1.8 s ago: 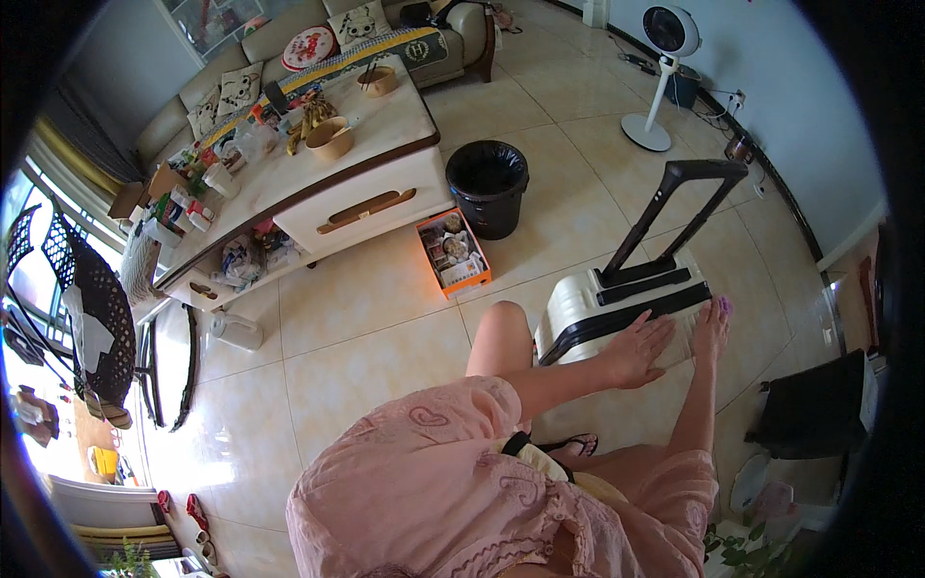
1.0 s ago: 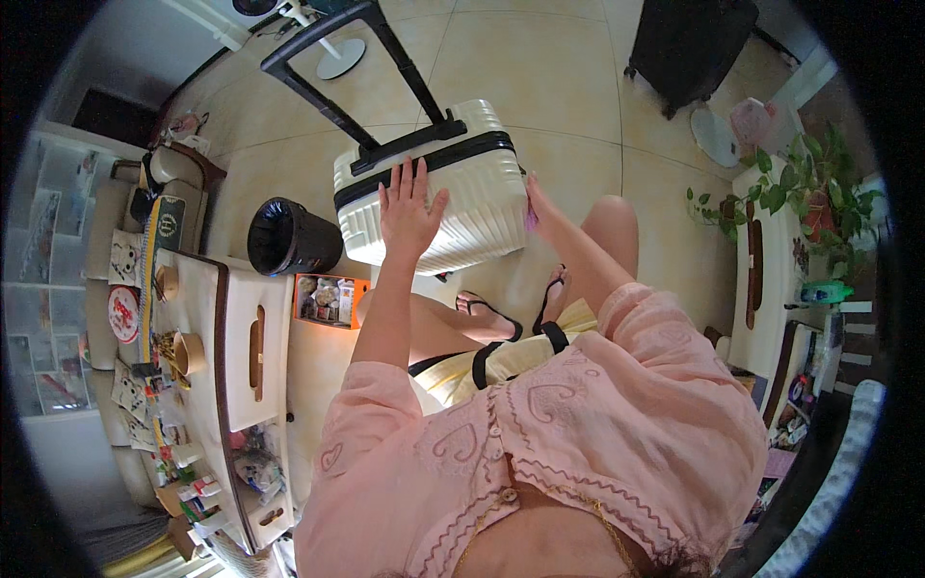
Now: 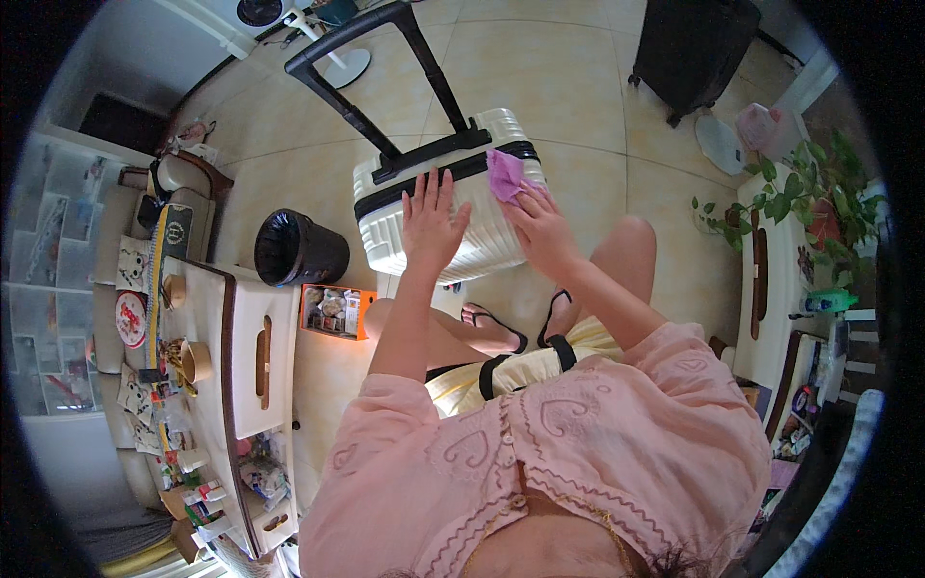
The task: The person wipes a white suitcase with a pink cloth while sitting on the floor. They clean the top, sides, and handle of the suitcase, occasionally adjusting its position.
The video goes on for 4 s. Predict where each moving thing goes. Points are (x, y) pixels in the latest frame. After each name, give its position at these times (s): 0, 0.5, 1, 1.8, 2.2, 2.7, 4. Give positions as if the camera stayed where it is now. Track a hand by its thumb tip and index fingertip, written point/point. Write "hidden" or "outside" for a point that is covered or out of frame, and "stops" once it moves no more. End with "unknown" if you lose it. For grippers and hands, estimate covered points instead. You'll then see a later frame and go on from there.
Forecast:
white ribbed suitcase: (451, 191) (459, 209) (456, 198) (450, 189) (487, 174) (484, 164) (476, 49)
pink cloth: (506, 175) (524, 113) (559, 177) (489, 148) (501, 157) (528, 117) (349, 59)
left hand: (468, 209)/(446, 173) (493, 207)/(472, 175) (481, 188)/(459, 161) (441, 201)/(408, 180) (483, 207)/(467, 178) (462, 185)/(449, 153) (326, 50)/(347, 56)
right hand: (514, 221)/(503, 201) (512, 143)/(512, 126) (561, 157)/(546, 155) (499, 192)/(488, 164) (505, 197)/(491, 170) (524, 155)/(517, 133) (344, 36)/(348, 40)

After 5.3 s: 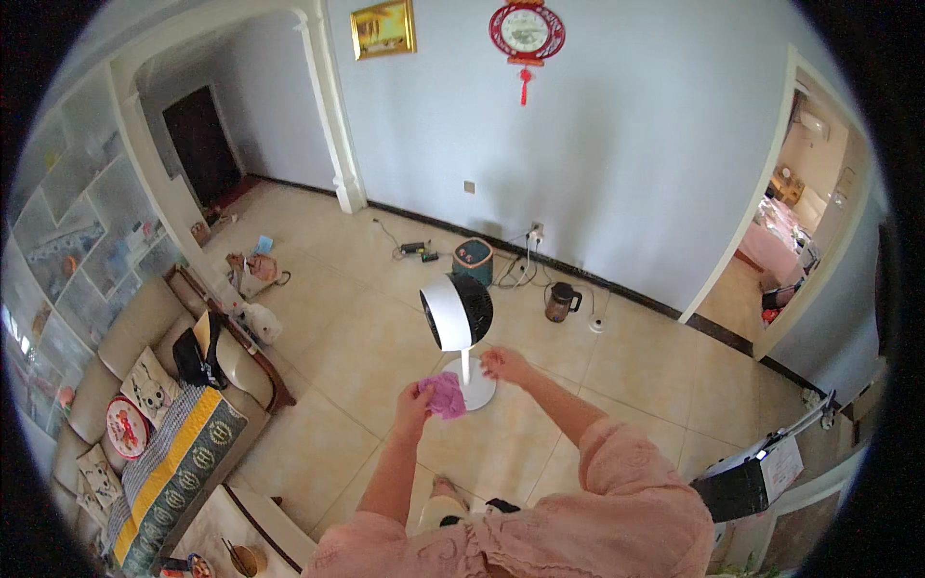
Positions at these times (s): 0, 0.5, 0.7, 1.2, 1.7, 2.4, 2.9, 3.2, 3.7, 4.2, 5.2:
pink cloth: (444, 394) (409, 340) (401, 347) (413, 356) (424, 355) (503, 369) (560, 550) outside outside outside outside
white pedestal fan: (455, 314) (460, 321) (457, 324) (461, 336) (482, 342) (546, 521) stops
left hand: (430, 385)/(434, 384) (396, 329)/(399, 331) (388, 340)/(390, 341) (402, 351)/(403, 352) (412, 348)/(410, 350) (501, 350)/(505, 354) (570, 535)/(570, 534) outside outside outside outside
right hand: (481, 359)/(479, 360) (467, 295)/(481, 294) (466, 300)/(482, 296) (462, 302)/(464, 307) (464, 308)/(467, 312) (520, 354)/(510, 353) (579, 554)/(571, 547) outside outside outside outside/(641, 571)

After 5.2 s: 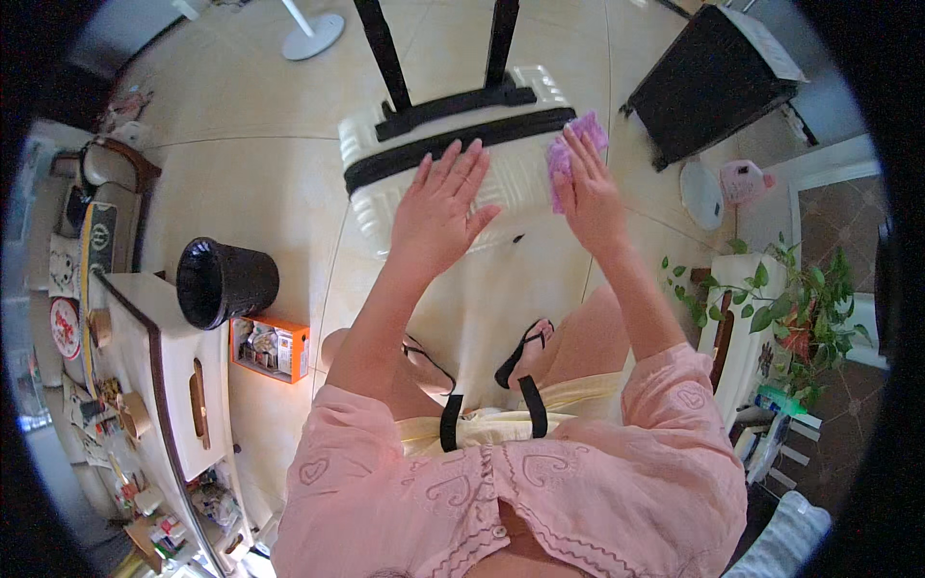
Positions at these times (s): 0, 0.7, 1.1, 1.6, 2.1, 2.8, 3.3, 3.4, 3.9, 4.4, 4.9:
white ribbed suitcase: (470, 159) (475, 296) (499, 264) (487, 286) (483, 318) (491, 303) (528, 319) (528, 322) (530, 315) (531, 294) (535, 313)
pink cloth: (575, 153) (557, 212) (574, 199) (577, 226) (486, 252) (376, 182) (410, 224) (407, 216) (402, 224) (510, 208) (495, 209)
left hand: (497, 204)/(485, 149) (467, 306)/(449, 250) (496, 290)/(475, 238) (457, 309)/(450, 251) (456, 313)/(436, 253) (397, 194)/(389, 167) (424, 259)/(422, 227) (419, 244)/(417, 215) (402, 247)/(402, 225) (514, 215)/(523, 197) (491, 226)/(498, 202)
right hand: (561, 166)/(565, 132) (522, 248)/(523, 215) (550, 214)/(560, 183) (561, 244)/(557, 219) (483, 256)/(483, 241) (456, 304)/(436, 258) (476, 327)/(462, 272) (476, 336)/(463, 280) (457, 336)/(446, 276) (449, 340)/(439, 287) (449, 351)/(443, 297)

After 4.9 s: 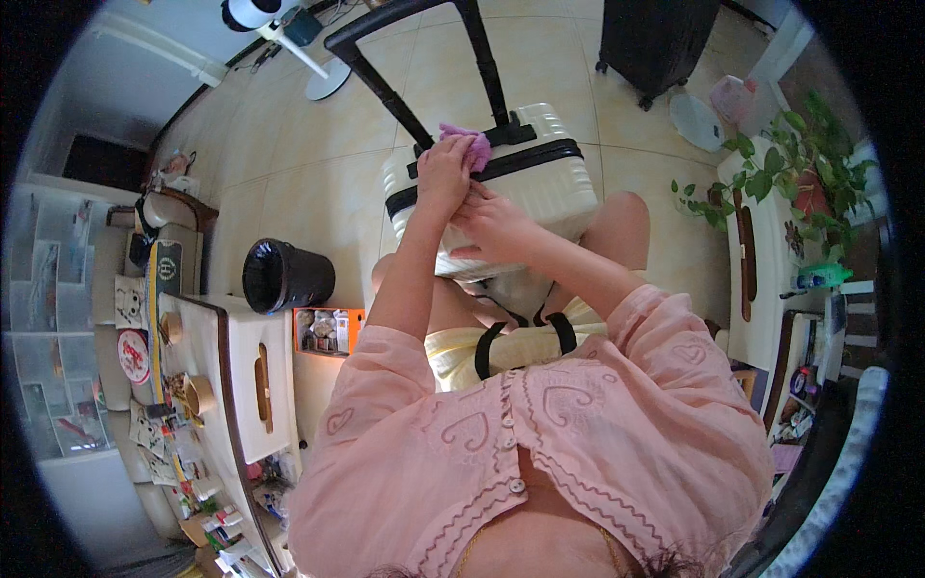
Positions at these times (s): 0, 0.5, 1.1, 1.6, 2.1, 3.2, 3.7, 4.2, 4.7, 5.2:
white ribbed suitcase: (494, 185) (489, 187) (485, 181) (453, 179) (462, 181) (490, 199) (491, 193) (492, 186) (506, 177) (500, 175)
pink cloth: (468, 144) (390, 176) (474, 150) (380, 198) (444, 166) (445, 216) (464, 221) (438, 182) (445, 156) (469, 198)
left hand: (469, 157)/(470, 139) (393, 191)/(394, 178) (503, 190)/(495, 164) (398, 219)/(392, 204) (474, 197)/(467, 174) (436, 213)/(449, 198) (459, 216)/(473, 202) (435, 185)/(444, 168) (459, 168)/(437, 154) (477, 197)/(484, 197)
right hand: (456, 257)/(442, 213) (460, 237)/(439, 206) (506, 156)/(501, 135) (469, 150)/(463, 131) (479, 148)/(471, 129) (474, 197)/(468, 159) unknown

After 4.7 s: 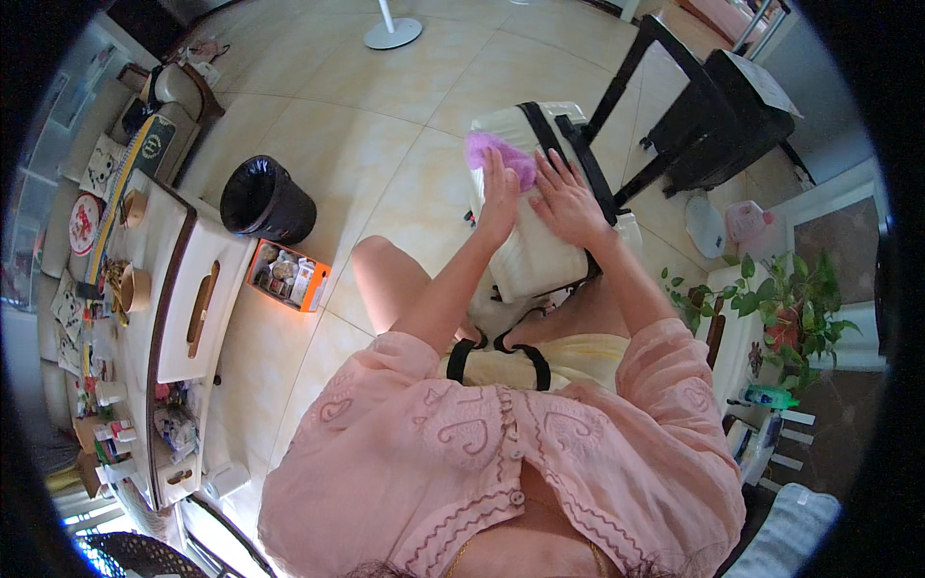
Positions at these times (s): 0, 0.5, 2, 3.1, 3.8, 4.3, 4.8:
pink cloth: (499, 156) (490, 204) (483, 138) (470, 131) (467, 134) (481, 210) (486, 220)
left hand: (509, 173)/(489, 151) (502, 206)/(502, 209) (497, 157)/(483, 137) (488, 144)/(475, 126) (476, 145)/(470, 122) (484, 208)/(499, 234) (492, 215)/(508, 219)
right hand: (536, 199)/(536, 163) (542, 198)/(539, 161) (531, 204)/(528, 164) (520, 212)/(522, 171) (517, 202)/(519, 161) (527, 196)/(522, 167) (528, 192)/(528, 163)

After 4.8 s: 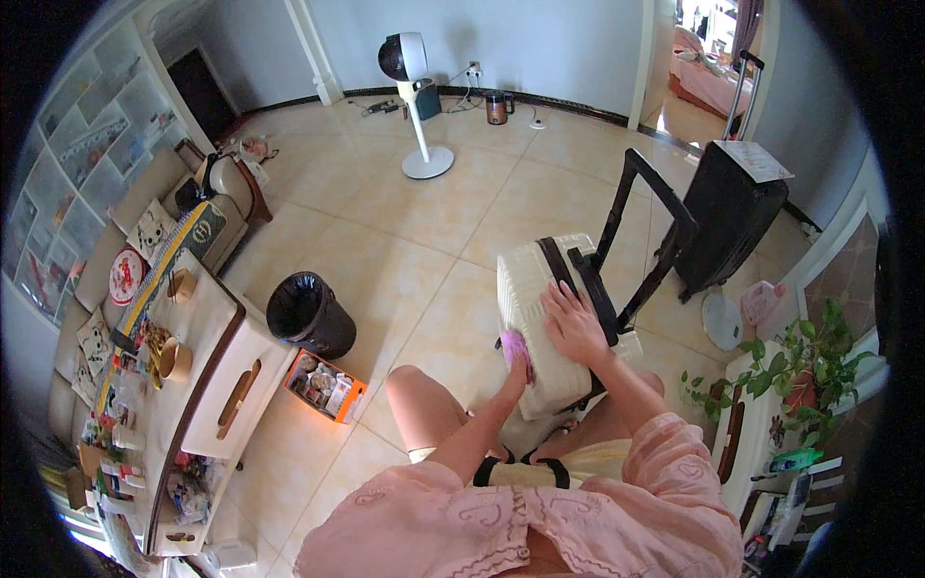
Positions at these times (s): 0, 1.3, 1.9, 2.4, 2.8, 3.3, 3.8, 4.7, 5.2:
pink cloth: (513, 348) (519, 321) (529, 311) (531, 324) (522, 288) (507, 344) (538, 322) (557, 324) (575, 290)
left hand: (518, 344)/(533, 346) (518, 329)/(531, 333) (540, 329)/(529, 301) (540, 347)/(534, 317) (526, 308)/(517, 279) (514, 342)/(530, 347) (549, 353)/(542, 331) (531, 290)/(532, 267) (523, 302)/(514, 274)
right hand: (549, 322)/(549, 295) (553, 306)/(550, 284) (553, 313)/(550, 291) (554, 301)/(550, 287) (545, 290)/(544, 278) (549, 292)/(548, 276) (550, 300)/(544, 283) (547, 349)/(546, 321) (578, 314)/(568, 293)

